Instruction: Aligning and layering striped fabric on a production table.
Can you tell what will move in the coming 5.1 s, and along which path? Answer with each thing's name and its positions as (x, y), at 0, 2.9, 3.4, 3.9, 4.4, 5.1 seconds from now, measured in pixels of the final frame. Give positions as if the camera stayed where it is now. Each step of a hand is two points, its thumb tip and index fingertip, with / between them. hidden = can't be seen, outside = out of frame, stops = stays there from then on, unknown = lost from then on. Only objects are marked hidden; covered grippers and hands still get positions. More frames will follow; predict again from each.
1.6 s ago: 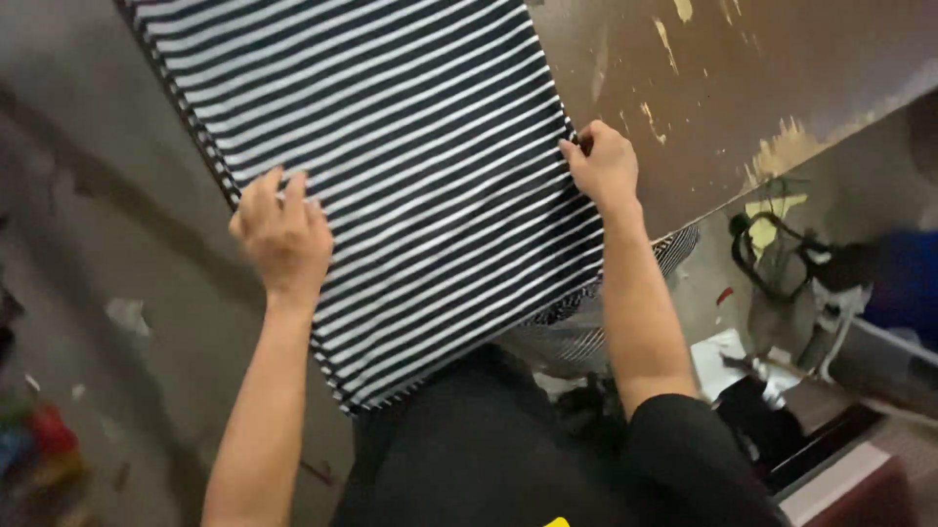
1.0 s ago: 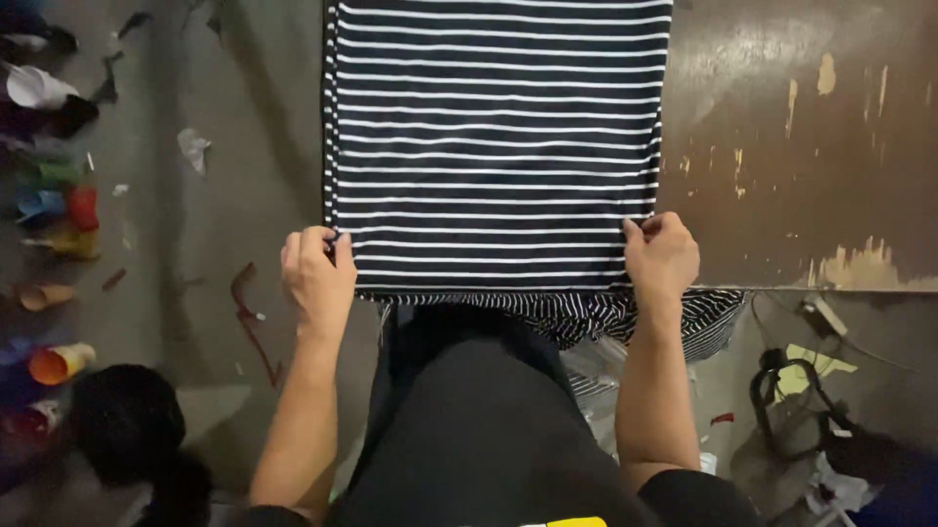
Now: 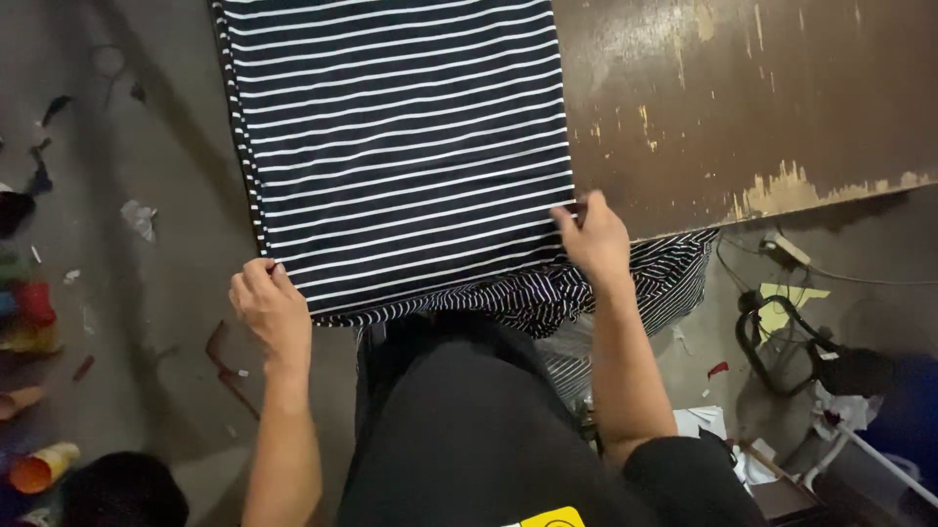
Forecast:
black and white striped fabric: (403, 161) (463, 112) (459, 114) (430, 104) (439, 130) (396, 170)
right hand: (563, 209)/(580, 202) (591, 234)/(606, 226) (581, 232)/(592, 223) (577, 241)/(594, 211) (594, 240)/(621, 205) (572, 217)/(602, 184)

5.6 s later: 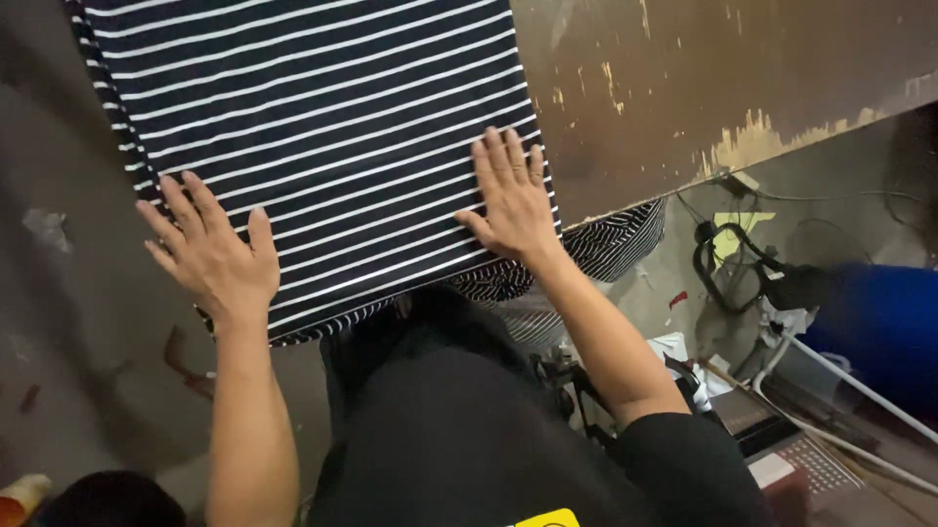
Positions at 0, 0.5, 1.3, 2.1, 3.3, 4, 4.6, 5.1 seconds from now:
black and white striped fabric: (330, 161) (335, 147) (312, 75) (318, 25) (298, 13) outside outside outside
left hand: (259, 210)/(186, 175) (410, 194)/(391, 139) (508, 220)/(498, 151) (527, 213)/(501, 138) (520, 217)/(505, 148) (510, 222)/(499, 148) (503, 222)/(494, 150) (502, 222)/(491, 150)
right hand: (448, 218)/(475, 145) (408, 174)/(415, 112) (495, 125)/(508, 71) (549, 67)/(563, 79) (550, 75)/(574, 77) (528, 128)/(548, 134) (528, 114)/(553, 119) (531, 121)/(571, 95)

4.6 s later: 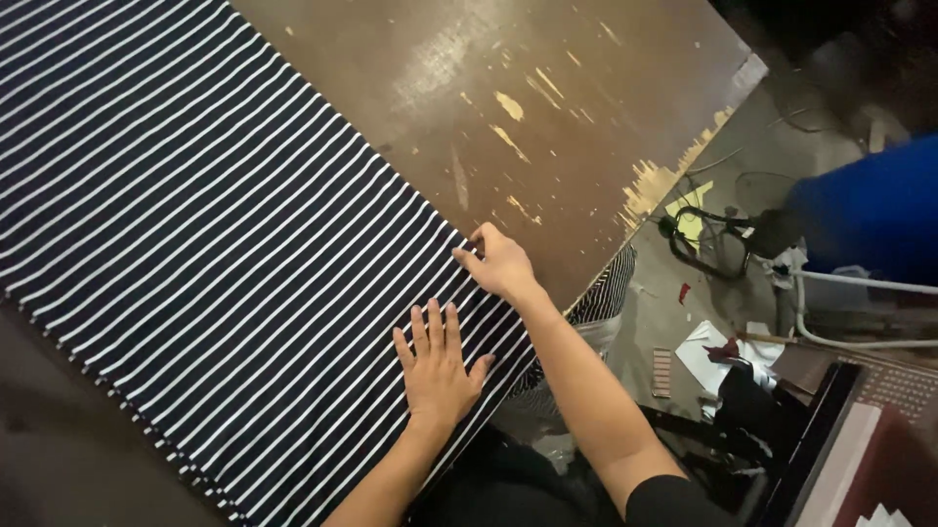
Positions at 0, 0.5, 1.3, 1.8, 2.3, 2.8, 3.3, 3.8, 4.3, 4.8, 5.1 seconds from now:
black and white striped fabric: (242, 271) (240, 248) (247, 243) (265, 244) (263, 236) (254, 239) (323, 218) (351, 207) (354, 213) (366, 219) (360, 219)
left hand: (488, 356)/(447, 307) (488, 356)/(446, 308) (487, 357)/(446, 309) (486, 355)/(446, 310) (485, 358)/(452, 306) (468, 340)/(446, 301) (470, 265)/(463, 258) (470, 271)/(471, 261) (468, 269)/(464, 261) stops
right hand: (457, 258)/(479, 246) (462, 265)/(480, 227) (463, 262)/(476, 253) (461, 254)/(466, 242) (459, 270)/(469, 232) (496, 316)/(506, 290) (497, 317)/(507, 307) (505, 313)/(511, 306) (503, 317)/(512, 304) (515, 334)/(516, 326) (520, 335)/(525, 330)

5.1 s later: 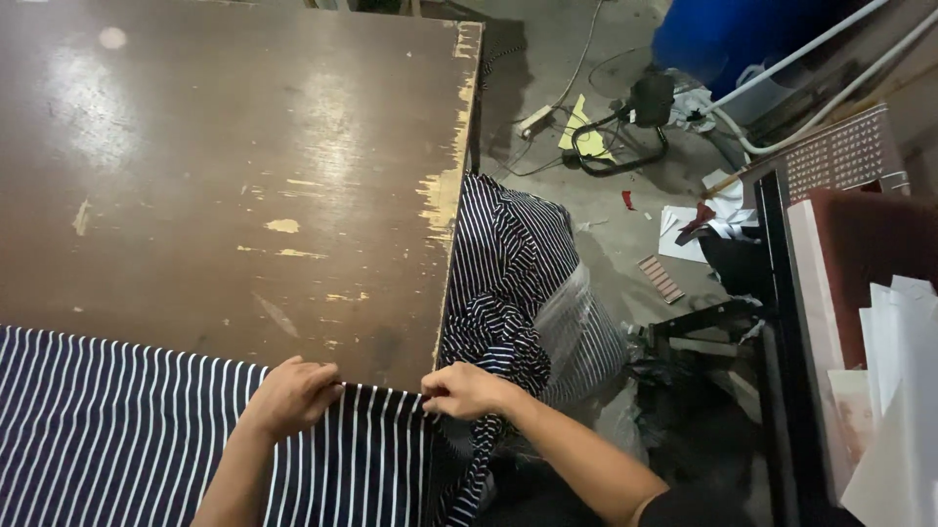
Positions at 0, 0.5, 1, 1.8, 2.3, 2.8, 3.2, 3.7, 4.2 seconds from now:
black and white striped fabric: (191, 436) (139, 522) outside outside outside outside outside outside outside
left hand: (340, 391)/(326, 390) (352, 372)/(338, 364) outside outside outside outside outside outside outside
right hand: (427, 411)/(432, 401) (423, 391)/(425, 378) (337, 490)/(292, 480) (281, 465)/(249, 421) (327, 427)/(305, 408) (334, 395)/(323, 386) (334, 394)/(326, 383) stops

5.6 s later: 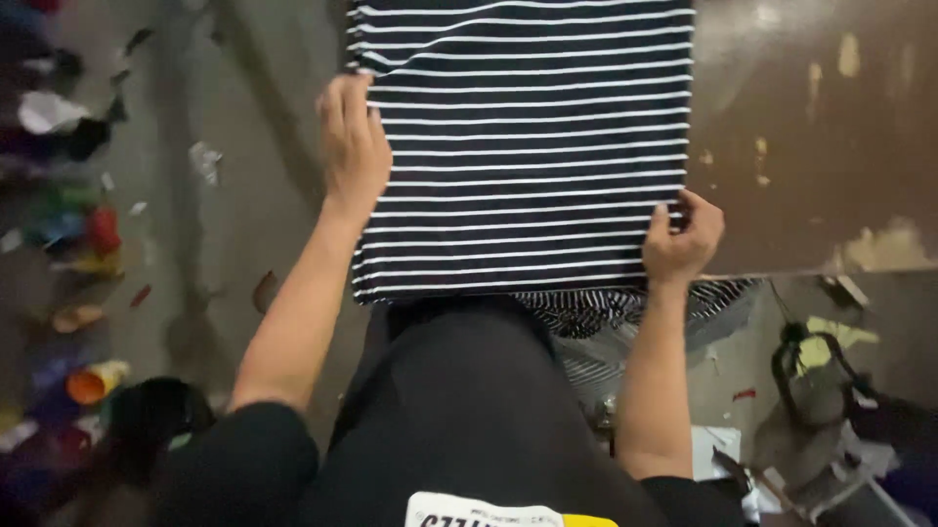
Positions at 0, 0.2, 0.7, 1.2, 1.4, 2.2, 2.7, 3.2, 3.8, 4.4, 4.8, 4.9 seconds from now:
black and white striped fabric: (525, 149) (506, 149) (511, 126) (524, 101) (522, 97) (484, 18) outside outside (486, 20) (482, 38) (486, 49) (491, 65)
left hand: (379, 116)/(375, 88) (424, 157)/(415, 115) (419, 100)/(396, 58) (365, 49)/(350, 40) (359, 44)/(350, 41) outside outside outside outside outside outside outside
right hand: (665, 206)/(683, 195) (654, 198)/(664, 170) (598, 166)/(632, 123) (594, 166)/(633, 123) (593, 164)/(633, 122) (490, 16)/outside outside outside outside (631, 62)/(664, 13) (627, 152)/(655, 106) (633, 157)/(660, 112)

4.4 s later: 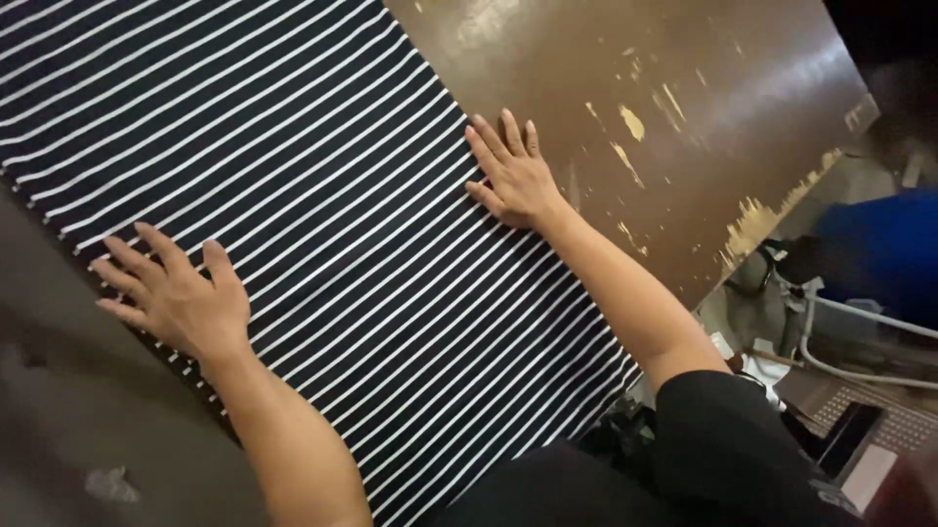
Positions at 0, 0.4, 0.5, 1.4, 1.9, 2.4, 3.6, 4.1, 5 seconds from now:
black and white striped fabric: (322, 242) (331, 245) (344, 257) (347, 255) (318, 170) (293, 140) (298, 125) (300, 125) (317, 166)
left hand: (207, 239)/(140, 223) (200, 233)/(130, 217) (201, 233)/(131, 217) (211, 215)/(147, 189) (552, 392)/(563, 334) (558, 396)/(562, 332) (561, 378)/(556, 314) (560, 378)/(556, 314) (537, 344)/(526, 289)
right hand: (471, 182)/(475, 127) (510, 253)/(512, 199) (517, 257)/(519, 204) (555, 336)/(565, 295) (557, 319)/(572, 313) (557, 302)/(568, 301) (554, 319)/(558, 288) (566, 300)/(575, 301) (530, 245)/(545, 258)

